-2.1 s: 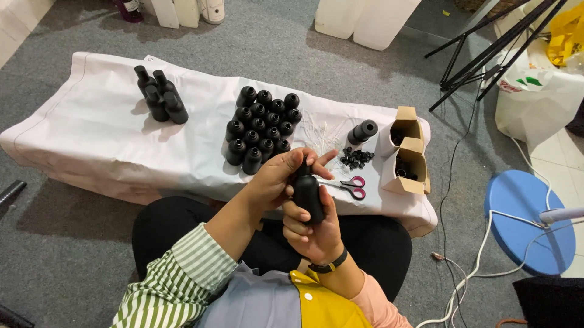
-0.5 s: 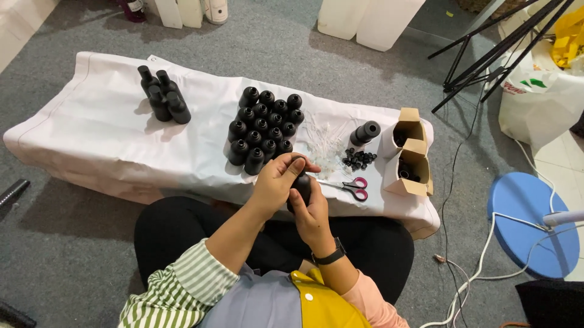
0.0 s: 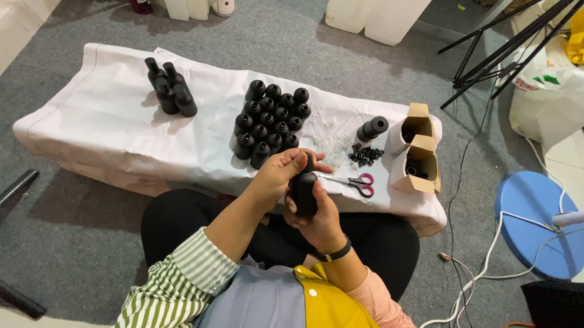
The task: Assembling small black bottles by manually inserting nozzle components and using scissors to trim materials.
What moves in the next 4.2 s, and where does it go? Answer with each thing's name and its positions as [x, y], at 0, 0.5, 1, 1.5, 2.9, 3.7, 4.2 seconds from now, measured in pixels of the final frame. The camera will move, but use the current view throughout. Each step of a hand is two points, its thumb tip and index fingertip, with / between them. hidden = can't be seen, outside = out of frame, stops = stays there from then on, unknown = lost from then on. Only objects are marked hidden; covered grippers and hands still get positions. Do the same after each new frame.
black bottle with cap: [304, 190] [307, 174] [286, 203] [284, 200] [290, 171] [288, 182] [289, 179]
left hand: [305, 153]/[313, 165] [306, 182]/[311, 167] [286, 203]/[286, 210] [286, 204]/[288, 206] [282, 146]/[295, 186] [290, 166]/[290, 195] [299, 190]/[282, 193]
right hand: [323, 178]/[295, 188] [320, 185]/[301, 168] [297, 201]/[311, 196] [305, 182]/[316, 201] [347, 133]/[307, 149] [319, 141]/[311, 165] [313, 152]/[306, 174]

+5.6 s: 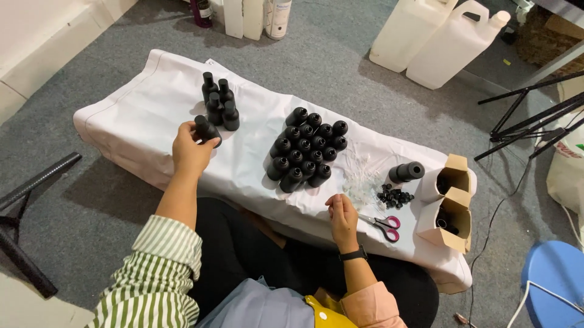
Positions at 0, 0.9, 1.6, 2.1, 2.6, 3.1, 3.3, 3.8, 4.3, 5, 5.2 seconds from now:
clear spray pump with tube: hidden hidden hidden hidden hidden [371, 170] [377, 169] [342, 181] [318, 148] [325, 143] [339, 154]
short clear tube piece: hidden hidden hidden hidden hidden hidden hidden hidden hidden [366, 162] [375, 155]
left hand: [217, 139]/[197, 126] [222, 131]/[201, 119] [229, 136]/[201, 122] [218, 139]/[206, 128] [310, 213]/[311, 205] [314, 221]/[316, 214] [314, 221]/[316, 215] [348, 196]/[345, 178] [323, 160]/[327, 160] [326, 159]/[333, 157] [335, 164]/[344, 167]
right hand: [339, 196]/[326, 206] [337, 196]/[325, 207] [349, 183]/[351, 181] [338, 174]/[339, 164] [352, 174]/[354, 166] [374, 171]/[368, 163] [376, 170]/[371, 163] [354, 178]/[370, 163] [341, 178]/[347, 169] [368, 166]/[369, 162] [376, 158]/[379, 154]

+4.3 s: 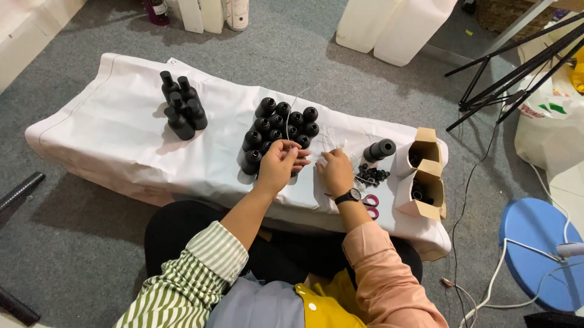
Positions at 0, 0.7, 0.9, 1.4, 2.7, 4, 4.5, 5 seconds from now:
clear spray pump with tube: [288, 137] [295, 131] [311, 140] [327, 160] [317, 169] [298, 203] [290, 199] [266, 218]
short clear tube piece: hidden [339, 145] [347, 137] [347, 130] [320, 165] [290, 151] [278, 145] [257, 148]
left hand: [294, 148]/[299, 148] [298, 146]/[305, 144] [309, 150]/[319, 153] [326, 162]/[334, 166] [317, 174]/[317, 169] [295, 169]/[296, 164] [272, 162]/[275, 155] [264, 162]/[268, 156]
right hand: [317, 164]/[322, 155] [342, 149]/[343, 145] [349, 140]/[351, 136] [349, 132]/[351, 129] [327, 164]/[327, 153] [297, 212]/[297, 211] [362, 200]/[364, 192] [373, 206]/[368, 202]

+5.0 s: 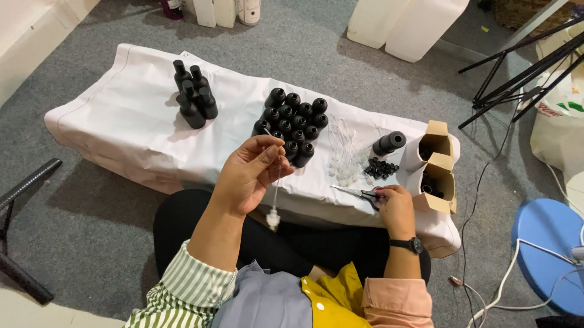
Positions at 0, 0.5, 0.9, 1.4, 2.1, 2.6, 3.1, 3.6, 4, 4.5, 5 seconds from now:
pink and black scissors: [366, 195] [368, 203] [353, 192] [327, 185] [334, 187] [328, 192] [314, 193] stops
clear spray pump with tube: [275, 202] [271, 180] [277, 160] [279, 165] [296, 193] [292, 178] [288, 177] [288, 180] stops
short clear tube piece: [268, 133] [274, 129] [276, 131] [287, 138] [302, 148] [301, 159] hidden hidden hidden hidden hidden
left hand: [274, 147]/[279, 141] [272, 144]/[278, 133] [276, 146]/[279, 139] [299, 159]/[296, 149] [297, 163]/[303, 155] [304, 167]/[300, 157] [311, 174]/[306, 163] [309, 179]/[307, 167] stops
right hand: [380, 199]/[375, 195] [380, 212]/[379, 206] [345, 208]/[347, 196] [309, 197]/[317, 191] [321, 201]/[324, 193] [320, 218]/[319, 198] [300, 211]/[318, 199] [301, 209]/[318, 202] stops

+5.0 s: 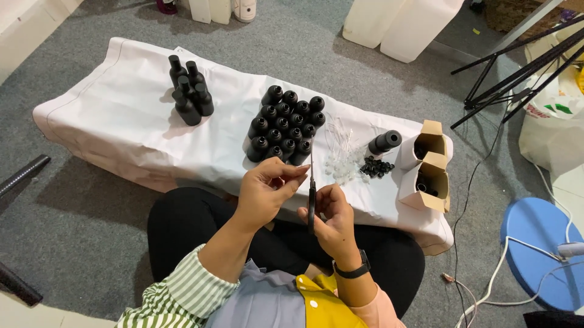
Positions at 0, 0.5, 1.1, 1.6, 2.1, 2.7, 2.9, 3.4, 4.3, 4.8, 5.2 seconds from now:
pink and black scissors: [312, 190] [310, 190] [310, 191] [310, 192] [310, 193] [329, 190] [338, 188] [341, 191] [367, 194] [349, 196] [389, 181]
clear spray pump with tube: [284, 180] [283, 181] [283, 182] [283, 182] [283, 183] [302, 175] [309, 174] [312, 174] [281, 187] [255, 192] [256, 194]
left hand: [307, 180]/[305, 169] [305, 181]/[304, 171] [304, 183]/[304, 173] [305, 183]/[304, 174] [305, 183]/[306, 174] [322, 176]/[326, 168] [328, 176]/[334, 168] [335, 176]/[340, 167] [304, 163]/[308, 153] [269, 148]/[267, 143] [260, 149]/[263, 144]
right hand: [298, 206]/[315, 202] [297, 207]/[314, 204] [298, 206]/[314, 206] [299, 205]/[315, 206] [299, 205]/[315, 206] [316, 197]/[329, 203] [323, 198]/[336, 205] [325, 196]/[337, 205] [384, 198]/[350, 202] [333, 202]/[347, 203] [374, 200]/[403, 188]

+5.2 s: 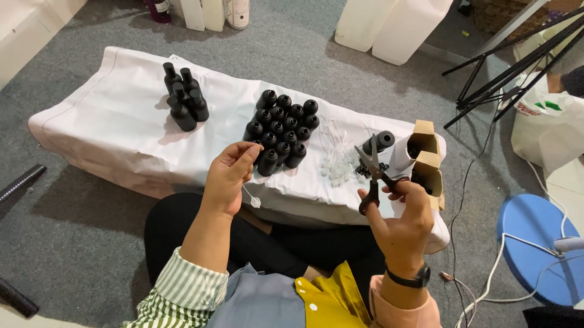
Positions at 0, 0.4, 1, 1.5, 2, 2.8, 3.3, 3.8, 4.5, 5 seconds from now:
open black bottle: [309, 108] [309, 108] [309, 108] [309, 108] [309, 108] [309, 108] [314, 108] [314, 106] [307, 167] [308, 183]
pink and black scissors: [377, 178] [370, 177] [348, 194] [340, 191] stops
clear spray pump with tube: [252, 197] [257, 200] [268, 195] [283, 181] [366, 193] [374, 144] [305, 105] [311, 104] [317, 155] [377, 154]
left hand: [254, 152]/[257, 148] [250, 146]/[255, 145] [246, 150]/[255, 150] [267, 159]/[275, 158] [288, 161]/[290, 153] [294, 191]/[297, 181] [269, 180]/[275, 174] [263, 176]/[271, 172] [296, 145]/[310, 165] [306, 188]/[306, 166]
right hand: [367, 200]/[394, 186] [370, 196]/[381, 189] [357, 190]/[355, 182] [310, 202]/[307, 196] [357, 194]/[368, 167] [355, 144]/[349, 134] [308, 114]/[316, 102] [312, 109]/[319, 100] [325, 162]/[320, 142] [387, 172]/[386, 158]

